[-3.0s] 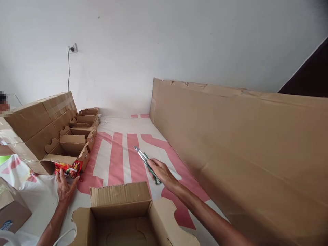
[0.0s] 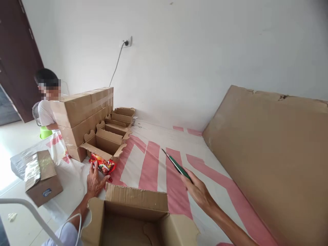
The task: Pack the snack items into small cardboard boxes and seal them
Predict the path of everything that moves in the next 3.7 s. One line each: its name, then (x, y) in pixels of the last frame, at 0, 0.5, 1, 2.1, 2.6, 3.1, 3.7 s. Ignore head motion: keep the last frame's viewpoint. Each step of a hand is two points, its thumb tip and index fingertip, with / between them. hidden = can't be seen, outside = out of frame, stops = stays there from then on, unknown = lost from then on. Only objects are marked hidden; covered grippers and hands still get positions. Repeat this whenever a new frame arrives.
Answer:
green utility knife: (178, 166) (191, 203) outside outside outside stops
red snack packet: (104, 164) (104, 164) (104, 164) (104, 164) (104, 164) (100, 160) (96, 156)
left hand: (107, 175)/(97, 162) (105, 177)/(98, 169) (104, 178)/(99, 164) (100, 174)/(97, 162) unknown

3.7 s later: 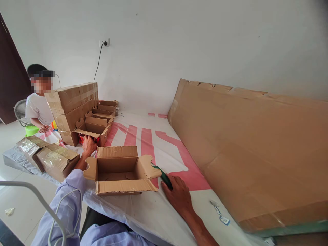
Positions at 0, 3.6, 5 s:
red snack packet: (88, 139) (98, 129) (98, 128)
left hand: (94, 144)/(92, 137) (100, 135)/(94, 131) (101, 132)/(97, 129)

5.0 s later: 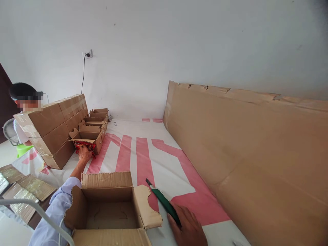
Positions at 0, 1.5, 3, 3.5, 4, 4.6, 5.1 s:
small taped cardboard box: (30, 198) (30, 198) (30, 198) (35, 210) (82, 213) stops
small taped cardboard box: (7, 179) (7, 179) (7, 179) (7, 179) (9, 188) (16, 187) (17, 190)
left hand: (90, 151)/(87, 147) (91, 150)/(91, 147) (37, 170)/(39, 163) (30, 210)/(30, 199) (21, 197)/(13, 189) (22, 189)/(17, 190) (27, 190)/(16, 184)
right hand: (170, 213)/(168, 204) (171, 213)/(169, 204) (171, 218)/(169, 207) (170, 220)/(168, 210) (170, 218)/(169, 211) (170, 216)/(168, 206) (170, 215)/(167, 205)

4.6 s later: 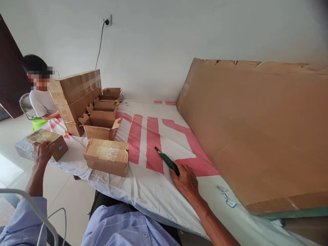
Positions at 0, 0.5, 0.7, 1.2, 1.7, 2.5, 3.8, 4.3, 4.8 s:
green utility knife: (168, 161) (168, 161) (167, 161) (168, 161) (171, 157) (157, 148) (134, 152) (178, 148) (180, 160)
small taped cardboard box: (107, 156) (107, 156) (107, 156) (107, 156) (117, 158) (131, 162) stops
small taped cardboard box: (47, 144) (50, 144) (49, 144) (61, 146) stops
left hand: (55, 144)/(50, 145) (59, 143)/(50, 139) (59, 142)/(51, 143) (75, 146)/(73, 142) (97, 154)/(97, 148) (110, 159)/(113, 151) (111, 159)/(115, 151) (112, 156)/(117, 150) (116, 155)/(117, 146)
right hand: (172, 169)/(171, 164) (172, 169)/(171, 163) (172, 168)/(170, 163) (172, 168)/(171, 163) (176, 166)/(173, 160) (160, 154)/(157, 153) (140, 155)/(135, 155) (184, 150)/(189, 158) (195, 164)/(194, 177)

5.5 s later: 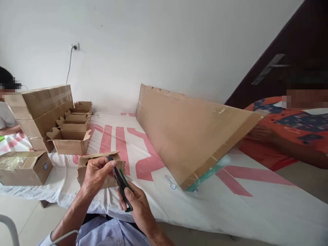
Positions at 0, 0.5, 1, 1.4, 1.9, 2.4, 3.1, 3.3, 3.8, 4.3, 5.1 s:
green utility knife: (120, 182) (143, 177) (155, 177) (160, 175) (163, 191) (154, 183) (166, 195) (161, 197) (157, 203) (154, 204) (160, 201)
left hand: (118, 159)/(113, 174) (146, 162)/(140, 168) (150, 158)/(147, 170) (155, 166)/(153, 179) (163, 165)/(158, 167) (164, 169)/(158, 171) (159, 165)/(152, 167) (168, 170)/(156, 168) (168, 165)/(156, 173) (165, 166)/(153, 170) (144, 143)/(140, 160)
right hand: (124, 187)/(119, 196) (145, 185)/(137, 192) (157, 185)/(149, 181) (160, 184)/(151, 183) (170, 189)/(151, 196) (159, 190)/(146, 191) (164, 189)/(163, 207) (160, 191)/(159, 209) (155, 197)/(156, 219) (152, 198)/(146, 217) (160, 196)/(153, 213)

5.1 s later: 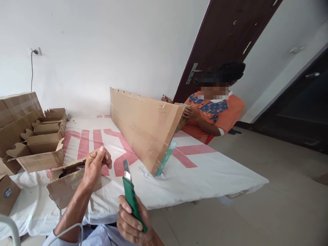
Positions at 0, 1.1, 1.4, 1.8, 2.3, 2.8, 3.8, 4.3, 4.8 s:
green utility knife: (132, 197) (189, 189) (186, 187) (183, 188) (175, 185) (169, 185) (147, 181) (114, 165) (116, 169)
left hand: (107, 146)/(108, 163) (128, 166)/(122, 178) (142, 183)/(136, 185) (151, 209)/(151, 212) (142, 186)/(145, 187) (143, 197)/(138, 196) (120, 193)/(127, 193) (42, 183)/(45, 182) (68, 188)/(70, 171)
right hand: (132, 192)/(128, 211) (188, 187)/(184, 199) (185, 185)/(180, 198) (182, 186)/(178, 198) (176, 183)/(170, 194) (169, 182)/(164, 194) (148, 180)/(143, 190) (115, 167)/(112, 171) (119, 175)/(118, 171)

